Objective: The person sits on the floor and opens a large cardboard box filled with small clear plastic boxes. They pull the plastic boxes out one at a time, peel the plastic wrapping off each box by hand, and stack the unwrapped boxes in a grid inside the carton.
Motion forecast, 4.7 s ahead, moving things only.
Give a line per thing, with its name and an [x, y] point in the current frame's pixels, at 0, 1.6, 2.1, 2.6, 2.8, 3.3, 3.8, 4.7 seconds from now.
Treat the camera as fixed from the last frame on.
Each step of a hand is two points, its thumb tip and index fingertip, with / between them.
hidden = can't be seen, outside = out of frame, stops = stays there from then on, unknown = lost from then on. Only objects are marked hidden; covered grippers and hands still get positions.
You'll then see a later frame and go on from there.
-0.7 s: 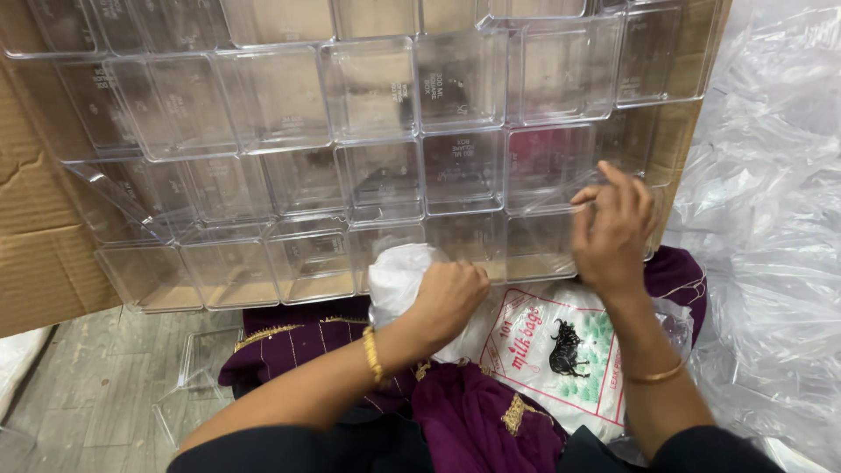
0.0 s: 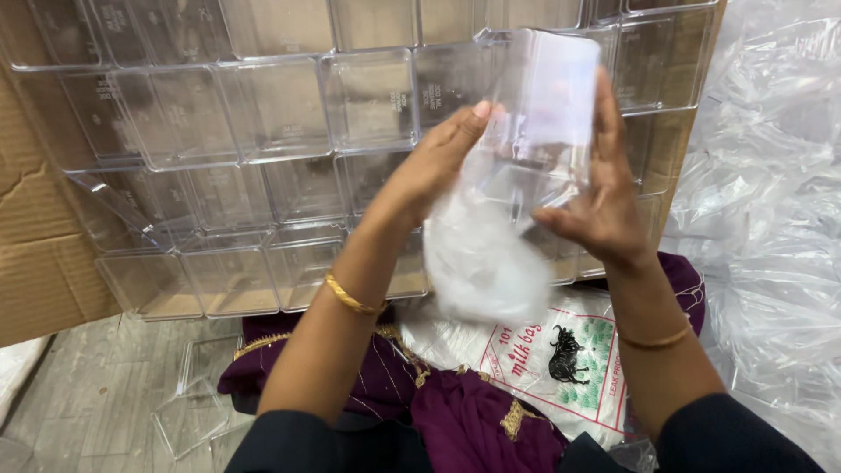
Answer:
clear plastic box: [541, 116] [489, 130] outside outside stops
bunch of thin plastic bags: [481, 256] [424, 272] [413, 186] [436, 139] [427, 123] [442, 120] [464, 115] [465, 121]
left hand: [483, 106]/[500, 109] [459, 108]/[455, 110] [387, 68]/[409, 45] [380, 2]/outside outside outside outside outside
right hand: [533, 223]/[600, 87] [489, 207]/[542, 47] [458, 41]/outside outside [450, 54]/[450, 48] outside outside outside

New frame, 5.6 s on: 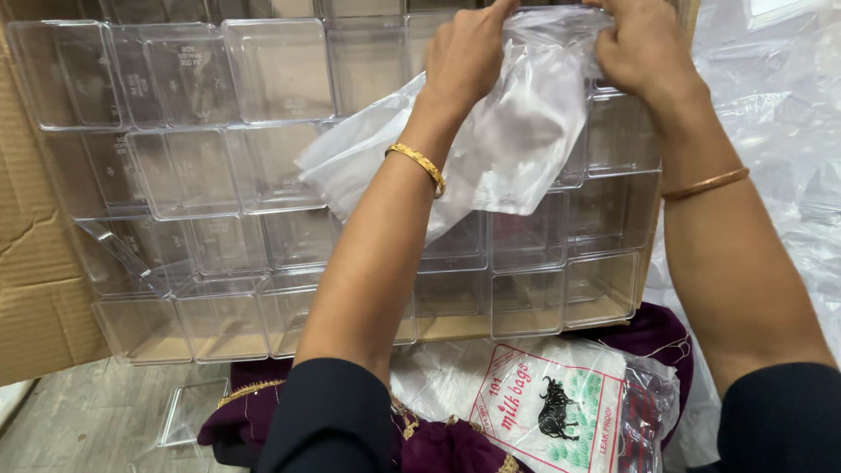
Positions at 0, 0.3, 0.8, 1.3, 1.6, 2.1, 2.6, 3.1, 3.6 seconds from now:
clear plastic box: [549, 53] [563, 47] [498, 81] [507, 135] [617, 112] hidden hidden hidden hidden
bunch of thin plastic bags: [394, 158] [429, 178] [405, 218] [389, 214] [440, 207] [463, 190] [466, 205] [441, 240] [451, 248]
single thin plastic bag: [532, 112] [529, 66] [489, 100] [505, 126] [617, 108] hidden hidden hidden hidden
left hand: [488, 24]/[505, 3] outside/[517, 2] [417, 17]/[424, 29] [462, 5]/[455, 16] [481, 51]/[470, 41] [449, 37]/[465, 35] [456, 69]/[489, 32] [437, 120]/[443, 62] [458, 121]/[449, 107]
right hand: [608, 22]/[607, 4] outside/[651, 10] outside/[503, 8] [526, 40]/[493, 41] [685, 46]/[665, 44] [766, 131]/[779, 128] [712, 100]/[706, 80] [513, 144]/[511, 141] [514, 143]/[507, 133]

